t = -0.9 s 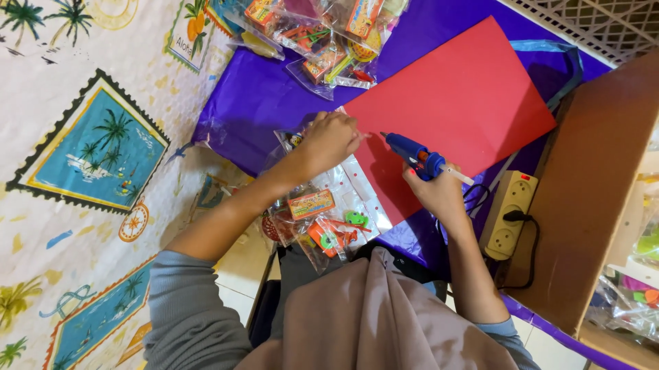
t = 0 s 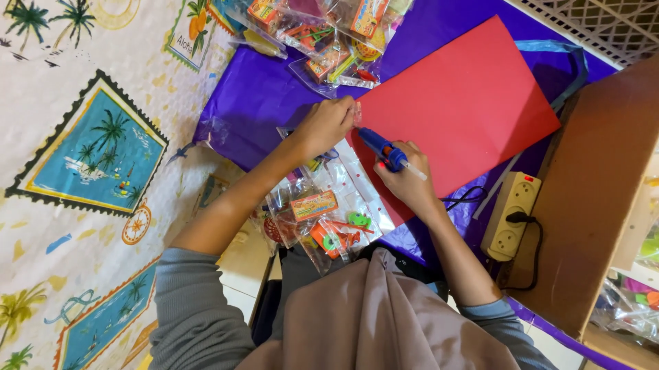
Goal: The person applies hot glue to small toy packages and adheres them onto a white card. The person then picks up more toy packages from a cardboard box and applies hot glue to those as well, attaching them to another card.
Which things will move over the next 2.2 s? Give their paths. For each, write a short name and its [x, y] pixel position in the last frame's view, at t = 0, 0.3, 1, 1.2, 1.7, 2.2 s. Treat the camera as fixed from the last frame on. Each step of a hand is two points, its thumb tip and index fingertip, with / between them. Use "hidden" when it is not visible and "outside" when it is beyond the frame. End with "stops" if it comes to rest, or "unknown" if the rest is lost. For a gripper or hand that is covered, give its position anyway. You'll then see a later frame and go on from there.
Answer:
blue hot glue gun: [385, 151] [383, 150] [389, 160] [428, 174] [586, 240] [622, 250]
small clear toy package: [314, 157] [314, 158] [299, 136] [300, 140] [296, 143] [307, 140]
left hand: [354, 112]/[353, 118] [355, 112]/[353, 118] [361, 127]/[356, 125] [364, 145]/[353, 134] [359, 150]/[347, 133] [373, 150]/[352, 125]
right hand: [375, 162]/[384, 157] [373, 163]/[383, 156] [384, 177]/[391, 156] [424, 195]/[433, 166] [557, 225]/[548, 223] [591, 250]/[588, 233]

